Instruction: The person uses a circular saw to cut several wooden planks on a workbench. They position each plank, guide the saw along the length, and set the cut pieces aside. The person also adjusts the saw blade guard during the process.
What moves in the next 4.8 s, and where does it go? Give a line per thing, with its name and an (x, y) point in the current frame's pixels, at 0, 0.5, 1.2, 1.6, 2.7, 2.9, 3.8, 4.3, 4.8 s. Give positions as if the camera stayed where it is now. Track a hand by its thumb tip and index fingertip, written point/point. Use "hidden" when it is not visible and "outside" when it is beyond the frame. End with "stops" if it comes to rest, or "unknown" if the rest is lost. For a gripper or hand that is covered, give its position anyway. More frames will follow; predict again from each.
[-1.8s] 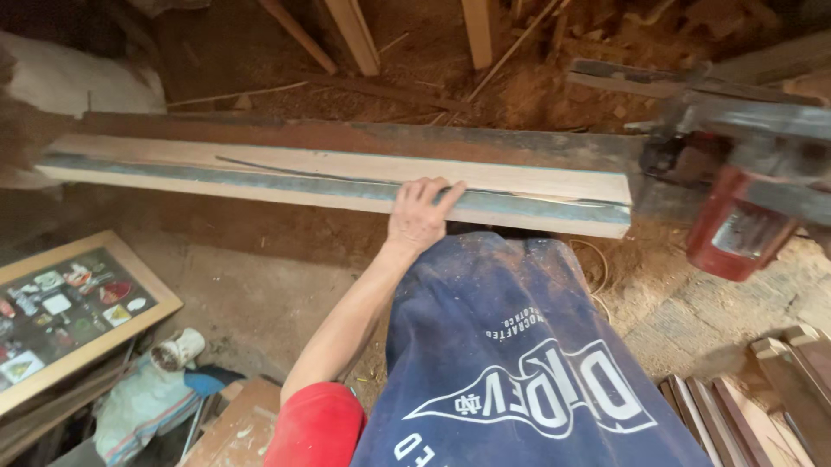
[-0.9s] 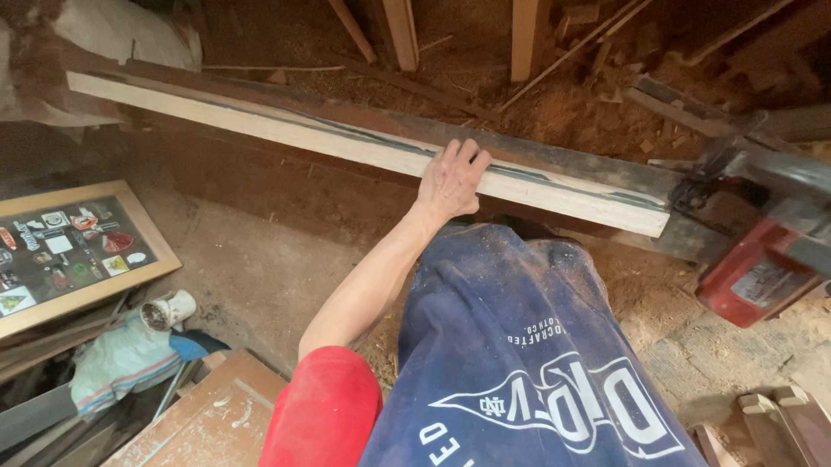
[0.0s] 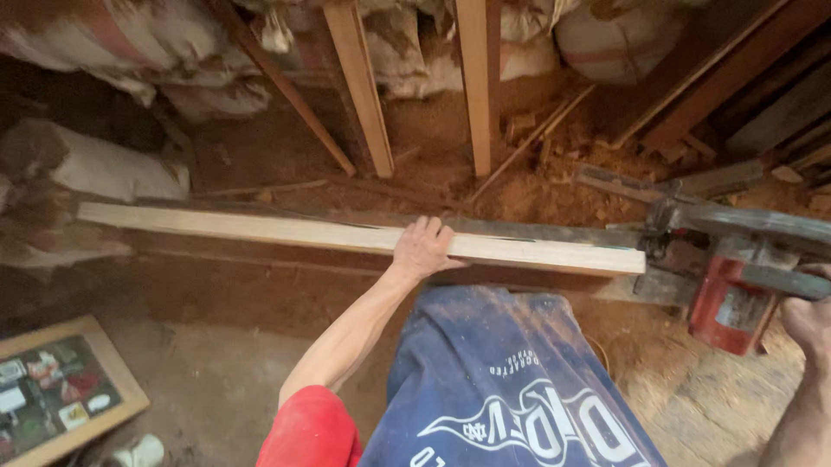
long pale wooden plank: (370, 240) outside outside (465, 126) stops
red circular saw: (740, 266) (725, 258) (726, 238) (714, 192) (441, 313) (410, 336) (521, 396) (543, 381) (471, 271)
T-shaped saw guide fence: (656, 195) (644, 195) (642, 176) (625, 147) (359, 266) (324, 281) (487, 261) (418, 157) (317, 391)
left hand: (464, 268)/(443, 239) outside outside (428, 177)/(408, 172) (399, 292)/(390, 298) (373, 314)/(373, 321) (484, 272)/(487, 287) (375, 166)/(386, 176) (323, 399)/(329, 399)
right hand: (776, 268)/(784, 273) (768, 266)/(777, 246) (772, 241)/(777, 221) (746, 213)/(738, 191) (433, 366)/(419, 333) (393, 412)/(371, 376) outside/(480, 425) (540, 457)/(512, 412) (484, 301)/(470, 274)

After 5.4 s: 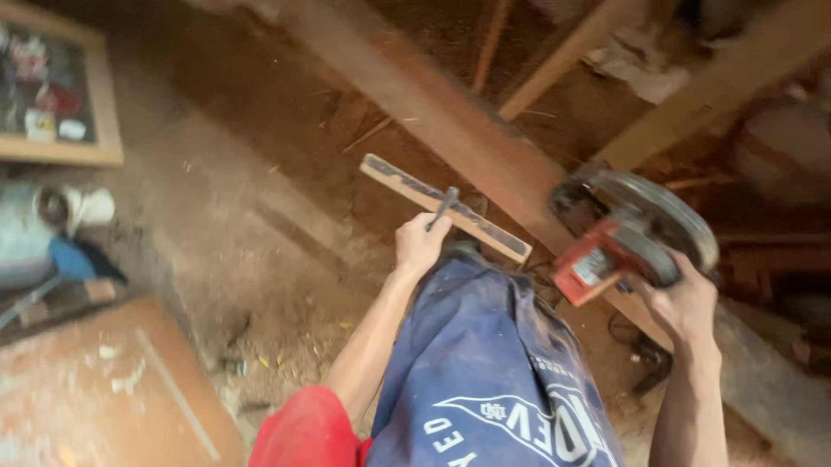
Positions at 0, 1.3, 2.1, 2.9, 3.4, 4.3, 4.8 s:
red circular saw: (630, 240) (590, 219) (608, 221) (602, 283) (618, 271) outside outside
T-shaped saw guide fence: (447, 208) (333, 206) hidden hidden hidden hidden hidden
pair of short planks, pale and dark: (565, 54) (565, 54) (565, 54) (626, 93) (558, 85) (570, 253) (606, 291)
left hand: (446, 220)/(439, 219) (336, 215)/(344, 227) (642, 127)/(644, 118) (669, 106)/(678, 102) (584, 87)/(587, 66) (489, 229)/(481, 194) (565, 289)/(607, 239)
right hand: (630, 275)/(659, 250) (586, 254)/(614, 249) (587, 238)/(615, 225) (565, 329)/(587, 299) (585, 306)/(600, 278) outside outside

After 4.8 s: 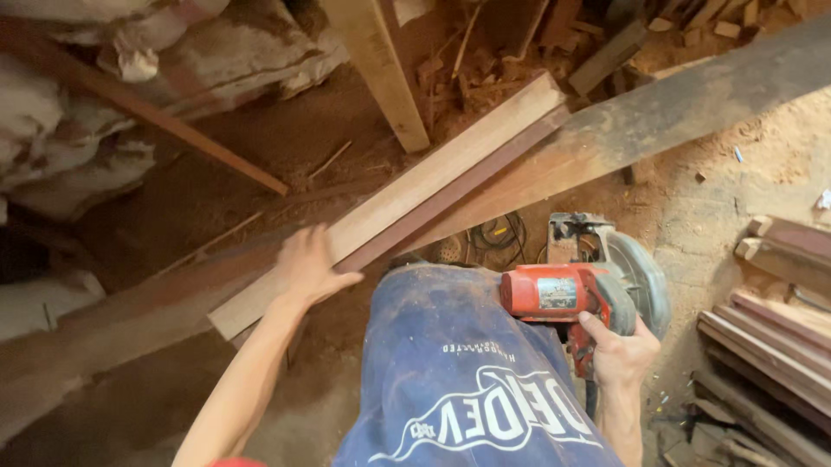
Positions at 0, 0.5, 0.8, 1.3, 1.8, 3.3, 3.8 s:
red circular saw: (591, 285) (601, 274) (494, 216) (367, 259) (317, 293) (310, 309) (317, 303)
pair of short planks, pale and dark: (396, 214) (357, 257) (338, 267) (234, 346) stops
left hand: (356, 276)/(319, 225) (355, 288)/(354, 226) (367, 286)/(327, 247) (411, 282)/(407, 278) (345, 303)/(339, 294) (343, 308)/(349, 306) (351, 309)/(354, 308)
right hand: (584, 314)/(600, 296) (593, 315)/(611, 293) (510, 270)/(506, 234) (410, 291)/(371, 271) (387, 230)/(393, 253) (375, 228)/(399, 244) (398, 276)/(373, 233)

